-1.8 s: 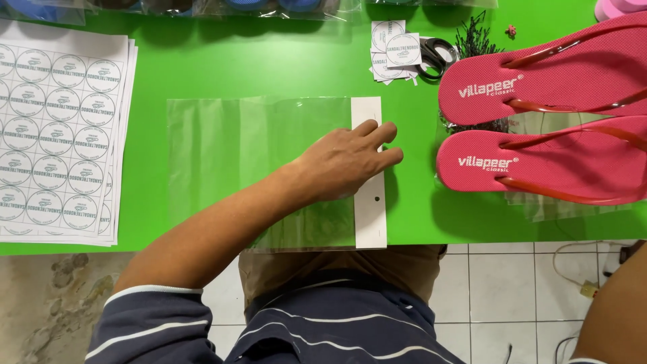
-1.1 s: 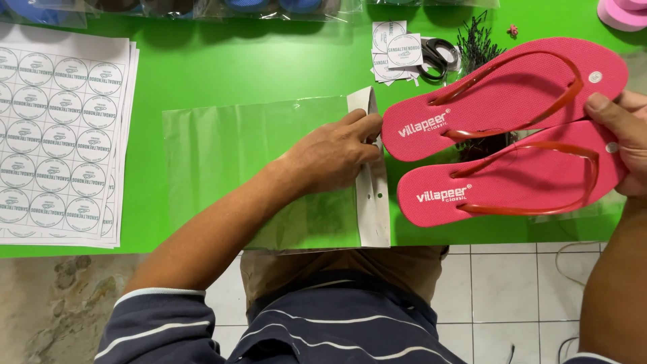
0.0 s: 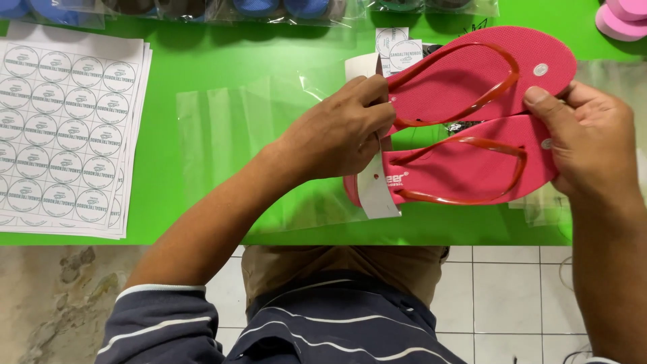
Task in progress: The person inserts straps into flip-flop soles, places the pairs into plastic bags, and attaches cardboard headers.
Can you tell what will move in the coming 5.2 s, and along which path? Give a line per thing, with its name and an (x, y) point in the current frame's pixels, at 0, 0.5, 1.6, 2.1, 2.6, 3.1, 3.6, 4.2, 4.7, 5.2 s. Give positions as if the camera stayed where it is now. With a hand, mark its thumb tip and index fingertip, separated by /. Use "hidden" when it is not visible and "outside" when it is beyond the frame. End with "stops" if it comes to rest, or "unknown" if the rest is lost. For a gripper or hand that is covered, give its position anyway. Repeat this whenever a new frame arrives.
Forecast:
clear plastic bag with white cardboard header: (285, 154) (269, 129) (257, 120) (245, 125) (237, 127) (240, 127) (244, 120) (250, 122) (263, 122) (266, 124)
pair of red flip-flops: (460, 123) (419, 139) (371, 165) (356, 164) (332, 170) (336, 165) (340, 150) (340, 147) (334, 139) (331, 145)
left hand: (369, 125)/(372, 133) (348, 119)/(372, 81) (357, 80)/(383, 55) (330, 171)/(316, 125) (289, 218)/(286, 169) (293, 225)/(281, 164) (293, 203)/(296, 165) (332, 155)/(320, 90) (352, 139)/(370, 92) (362, 130)/(380, 86)
right hand: (529, 91)/(527, 80) (483, 126)/(488, 104) (425, 159)/(430, 149) (431, 140)/(427, 153) (396, 185)/(392, 185) (393, 158)/(385, 175) (402, 151)/(394, 170) (429, 140)/(400, 148) (407, 160)/(399, 169) (392, 171)/(397, 193)

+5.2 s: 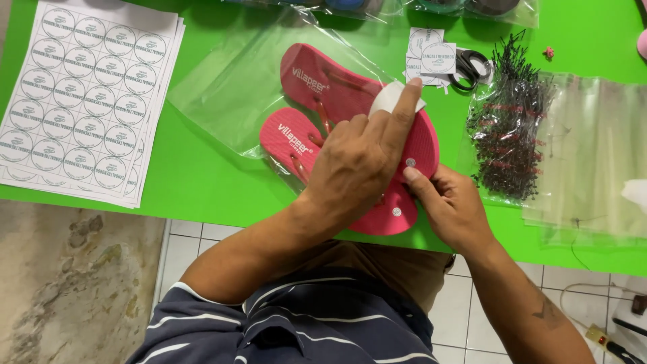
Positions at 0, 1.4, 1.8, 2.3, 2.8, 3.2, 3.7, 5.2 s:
clear plastic bag with white cardboard header: (293, 109) (294, 102) (294, 99) (319, 121) (319, 121) (324, 119) (323, 124) (329, 128)
pair of red flip-flops: (352, 140) (330, 112) (327, 107) (322, 117) (322, 115) (322, 114) (319, 120) (309, 117)
left hand: (388, 126)/(414, 83) (348, 195)/(341, 121) (329, 188)/(317, 145) (367, 221)/(389, 191) (413, 195)/(433, 169) (420, 201)/(447, 174) (416, 210)/(451, 186) (233, 94)/(218, 75)
right hand: (410, 172)/(413, 194) (415, 174)/(405, 155) (392, 194)/(399, 147) (372, 186)/(382, 182) (418, 173)/(412, 170) (419, 169)/(418, 179) (380, 167)/(417, 113) (372, 194)/(374, 158)

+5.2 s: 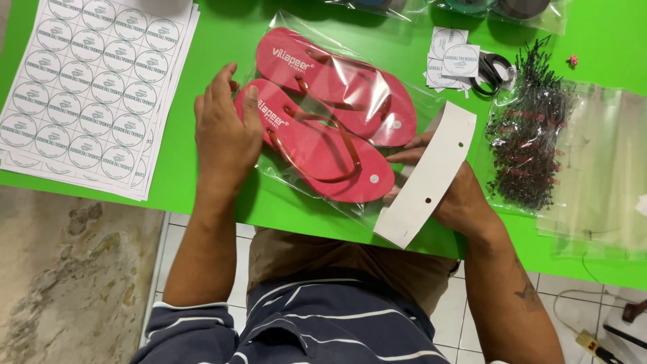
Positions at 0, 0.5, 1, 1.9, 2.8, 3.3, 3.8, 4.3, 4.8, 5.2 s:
clear plastic bag with white cardboard header: (346, 127) (344, 127) (339, 116) (338, 130) (312, 138) stops
pair of red flip-flops: (326, 115) (326, 116) (322, 106) (320, 118) (298, 131) stops
square paper logo label: (461, 61) (461, 61) (461, 61) (461, 61) (461, 61) (461, 61) (464, 49) (468, 34) (473, 17) (466, 100)
left hand: (251, 89)/(235, 68) (256, 72)/(246, 85) (242, 35)/(239, 66) (241, 43)/(226, 68) (202, 173)/(200, 185) (406, 64)/(397, 41) (455, 70)/(476, 57) (483, 56)/(467, 71) (471, 10)/(460, 12) (455, 111)/(440, 116)
right hand: (389, 198)/(392, 161) (386, 201)/(393, 158) (473, 148)/(446, 140) (451, 124)/(445, 147) (420, 194)/(425, 212) (434, 196)/(433, 211) (441, 201)/(439, 217) (441, 202)/(439, 216) (435, 200)/(434, 215) (533, 96)/(478, 96)

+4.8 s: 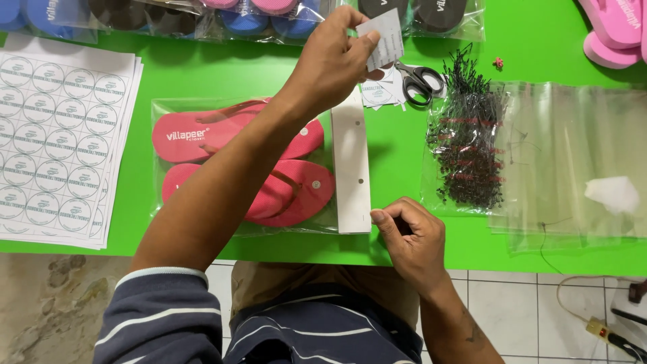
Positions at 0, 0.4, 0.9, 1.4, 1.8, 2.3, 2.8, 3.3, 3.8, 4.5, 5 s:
clear plastic bag with white cardboard header: (261, 164) (261, 164) (261, 164) (261, 164) (261, 164) (262, 164) (261, 164) (260, 164) (264, 163) (278, 167) (273, 180)
pair of red flip-flops: (245, 163) (245, 163) (245, 163) (245, 163) (245, 163) (243, 163) (245, 162) (242, 163) (249, 160) (261, 167) (256, 179)
square paper logo label: (381, 39) (376, 118) (367, 112) (365, 114) (381, 132) (317, 159) (306, 157) (303, 156) (309, 152) (320, 149) (317, 171)
left hand: (377, 33)/(369, 36) (362, 130)/(350, 137) (345, 126)/(335, 126) (341, 124)/(334, 127) (275, 104)/(259, 91) (277, 110)/(253, 95) (283, 112)/(258, 100) (263, 116)/(244, 105) (160, 103)/(154, 117) (158, 135)/(155, 140) (166, 187)/(140, 176)
right hand: (375, 213)/(379, 227) (432, 109)/(398, 110) (385, 108)/(386, 121) (375, 120)/(380, 134) (387, 130)/(396, 147) (349, 165)/(335, 168) (306, 157)/(349, 163) (367, 108)/(361, 130) (351, 118)/(359, 125) (360, 108)/(369, 118) (377, 155)/(354, 151)

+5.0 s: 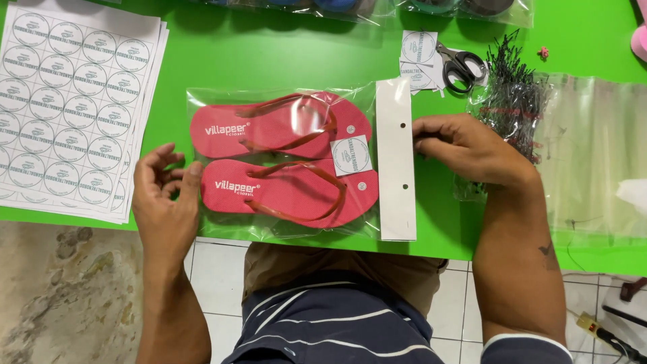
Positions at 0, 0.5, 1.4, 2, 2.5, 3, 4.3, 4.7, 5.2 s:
clear plastic bag with white cardboard header: (303, 162) (303, 162) (304, 163) (311, 176) (315, 173) (280, 165) (324, 167) (339, 173) (354, 160)
pair of red flip-flops: (287, 160) (287, 161) (286, 162) (295, 175) (296, 173) (262, 170) (311, 184) (335, 189) (350, 178)
square paper logo label: (351, 155) (352, 154) (347, 156) (358, 158) (355, 157) (322, 148) (327, 120) (333, 123) (353, 114)
left hand: (197, 162)/(170, 149) (194, 200)/(176, 179) (196, 200)/(191, 211) (185, 183)/(170, 177) (187, 127)/(183, 144) (149, 128)/(142, 139) (239, 212)/(230, 177) (252, 89)/(238, 75) (322, 76)/(313, 58)
right hand: (417, 141)/(392, 136) (394, 168)/(389, 161) (414, 144)/(391, 141) (394, 127)/(414, 133) (387, 74)/(388, 91) (383, 88)/(381, 107) (409, 103)/(419, 81) (408, 75)/(418, 63) (404, 77)/(426, 57)

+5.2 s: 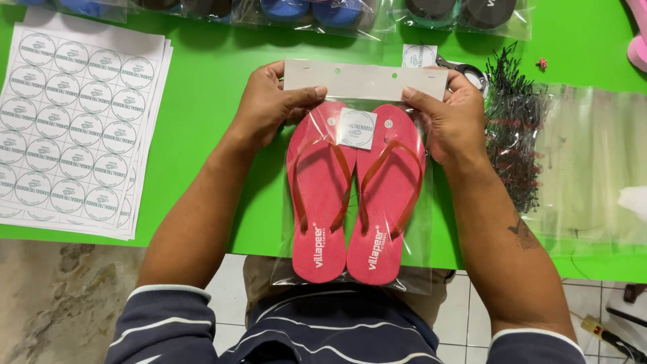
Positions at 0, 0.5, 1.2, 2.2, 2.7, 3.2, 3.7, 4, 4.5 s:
left hand: (325, 93)/(315, 75) (317, 84)/(312, 81) (313, 68)/(314, 72) (305, 71)/(309, 73) (303, 69)/(309, 71) (308, 73)/(308, 81) (321, 79)/(317, 76) stops
right hand: (405, 92)/(426, 73) (418, 82)/(420, 74) (446, 75)/(433, 76) (305, 46)/(348, 75) (390, 44)/(427, 82) (391, 56)/(418, 89) outside outside (631, 30)/outside

